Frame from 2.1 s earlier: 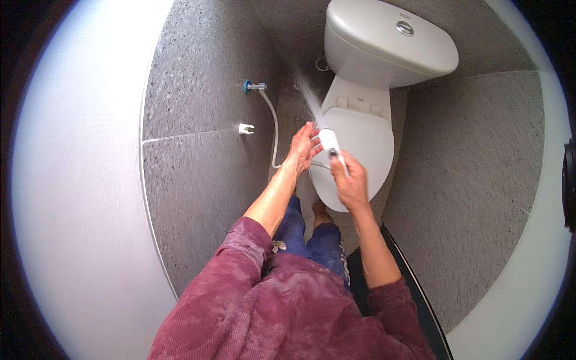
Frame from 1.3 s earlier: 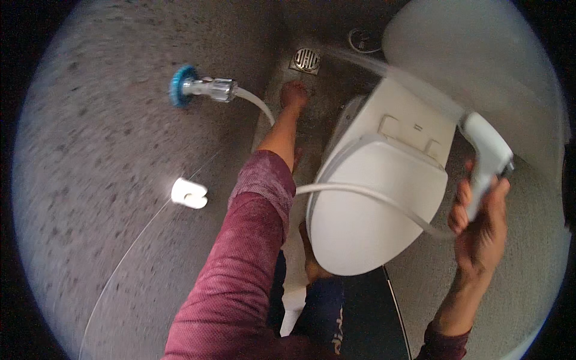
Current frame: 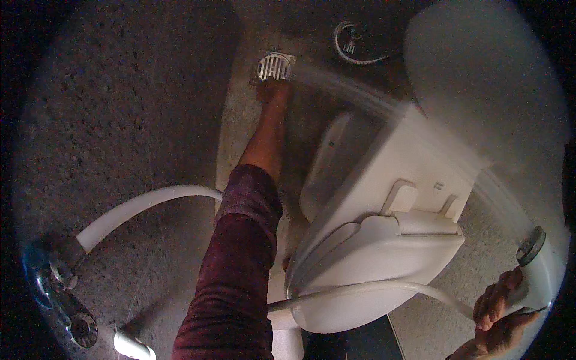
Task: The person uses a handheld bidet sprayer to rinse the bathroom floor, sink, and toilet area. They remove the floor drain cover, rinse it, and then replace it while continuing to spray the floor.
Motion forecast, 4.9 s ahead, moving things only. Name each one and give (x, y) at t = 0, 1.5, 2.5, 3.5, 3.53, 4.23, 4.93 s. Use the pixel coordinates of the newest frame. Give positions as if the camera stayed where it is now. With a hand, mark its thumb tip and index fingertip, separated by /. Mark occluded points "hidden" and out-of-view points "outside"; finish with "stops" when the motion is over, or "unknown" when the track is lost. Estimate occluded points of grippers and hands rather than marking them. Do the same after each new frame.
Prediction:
white handheld bidet sprayer: (536, 273) (551, 262) (560, 241) hidden hidden (554, 259) hidden
left hand: (283, 82)/(273, 81) (263, 72)/(257, 62) (256, 70)/(251, 63) (259, 68)/(256, 72) (260, 68)/(257, 72) (264, 66)/(257, 62) (257, 77)/(254, 71)

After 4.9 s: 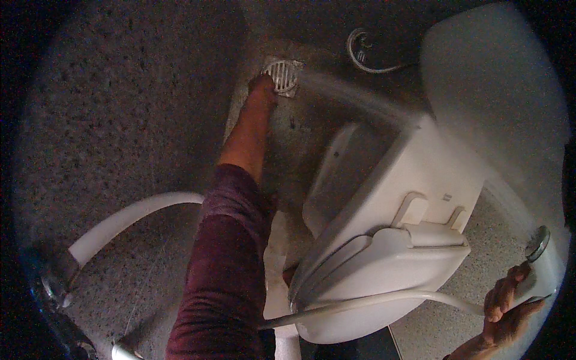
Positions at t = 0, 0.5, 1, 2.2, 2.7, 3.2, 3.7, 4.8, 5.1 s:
white handheld bidet sprayer: (544, 267) (546, 255) (539, 266) (543, 268) (536, 265) (536, 262) (534, 277) (539, 268) (539, 274)
round slotted metal drain cover: (281, 76) (281, 76) (281, 76) (286, 76) (292, 76) (294, 79) (291, 78) stops
left hand: (270, 96)/(267, 89) (273, 96)/(271, 85) (289, 95)/(278, 88) (287, 91)/(283, 75) (278, 84)/(281, 77) (288, 80)/(288, 73) (286, 85)/(289, 77) (290, 85)/(265, 70) (291, 85)/(272, 64)
right hand: (538, 298)/(518, 274) (540, 290)/(524, 263) (537, 299)/(521, 272) (538, 300)/(524, 274) (533, 297)/(518, 270) (536, 290)/(518, 263) unknown

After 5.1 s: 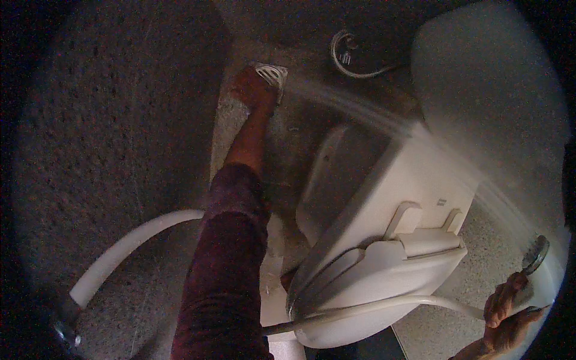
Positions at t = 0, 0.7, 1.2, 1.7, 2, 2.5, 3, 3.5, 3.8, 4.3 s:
white handheld bidet sprayer: (540, 279) (544, 275) (541, 283) (544, 271) (544, 266) (541, 271) (539, 270) (543, 264) (545, 260) (547, 258)
left hand: (273, 88)/(252, 68) (261, 82)/(270, 70) (266, 88)/(271, 75) (270, 76)/(264, 70) (254, 79)/(247, 67) (275, 84)/(259, 75) (264, 85)/(265, 72) (265, 90)/(268, 84) (262, 88)/(262, 87) (277, 89)/(274, 60)

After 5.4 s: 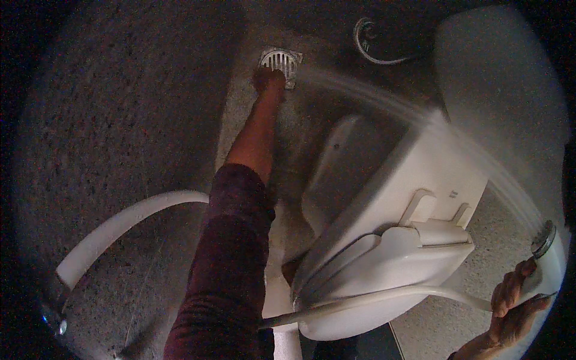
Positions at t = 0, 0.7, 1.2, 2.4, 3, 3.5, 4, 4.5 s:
white handheld bidet sprayer: (549, 265) (552, 259) (552, 259) hidden (515, 343) hidden hidden outside
round slotted metal drain cover: (280, 65) (284, 67) (285, 66) hidden (293, 83) (174, 133) (139, 286) outside
left hand: (278, 74)/(270, 74) (277, 84)/(274, 79) (295, 82)/(281, 72) (302, 66)/(303, 55) (269, 82)/(278, 83) (177, 117)/(210, 126) (129, 301)/(119, 268) outside/(145, 351)

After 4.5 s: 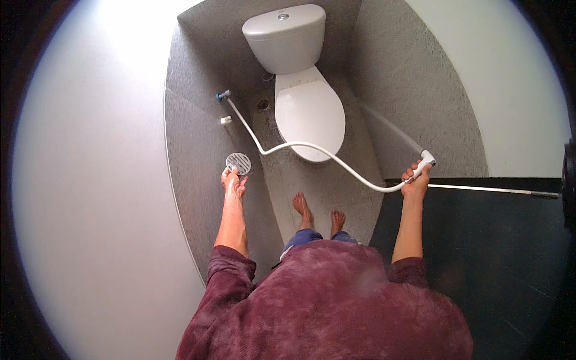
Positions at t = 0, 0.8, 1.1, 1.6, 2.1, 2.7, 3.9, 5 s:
white handheld bidet sprayer: (425, 163) (420, 177) (397, 192) (317, 218) (310, 222) (310, 229) (343, 239) (423, 189)
round slotted metal drain cover: (239, 164) (244, 224) (270, 242) (275, 247) (275, 251) (280, 261) (280, 212) (287, 216)
left hand: (234, 169)/(230, 166) (245, 228)/(240, 223) (268, 245)/(260, 240) (274, 252)/(268, 246) (273, 255)/(267, 250) (278, 265)/(273, 262) (283, 219)/(283, 221) (283, 199)/(284, 196)
right hand: (431, 166)/(419, 162) (429, 178)/(415, 177) (403, 191)/(392, 196) (319, 227)/(320, 216) (315, 229)/(315, 216) (316, 236)/(316, 226) (348, 244)/(346, 235) (428, 188)/(417, 187)

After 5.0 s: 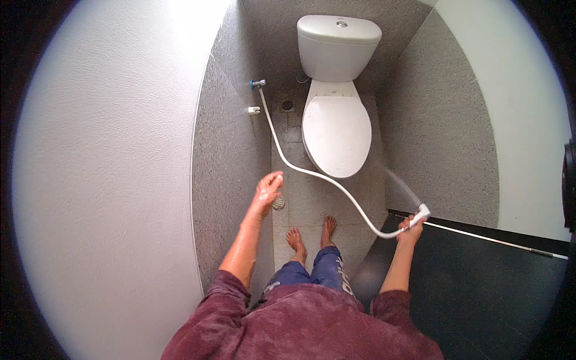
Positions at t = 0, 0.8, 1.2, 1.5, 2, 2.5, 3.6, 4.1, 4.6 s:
white handheld bidet sprayer: (420, 215) (444, 158) (446, 161) (438, 169) (427, 169) (428, 196) (456, 161) (457, 162) (450, 155)
left hand: (281, 177)/(282, 176) (193, 168)/(196, 148) (167, 151)/(176, 131) (160, 124)/(167, 115) (141, 129)/(147, 114) (157, 132)/(163, 124) (249, 217)/(251, 213) (239, 233)/(242, 230) (233, 251)/(235, 248)
right hand: (425, 216)/(415, 212) (452, 160)/(439, 159) (454, 159)/(442, 159) (446, 170)/(434, 170) (433, 171)/(422, 172) (430, 198)/(421, 197) (464, 163)/(450, 160) (466, 165)/(452, 161) (459, 158)/(443, 155)

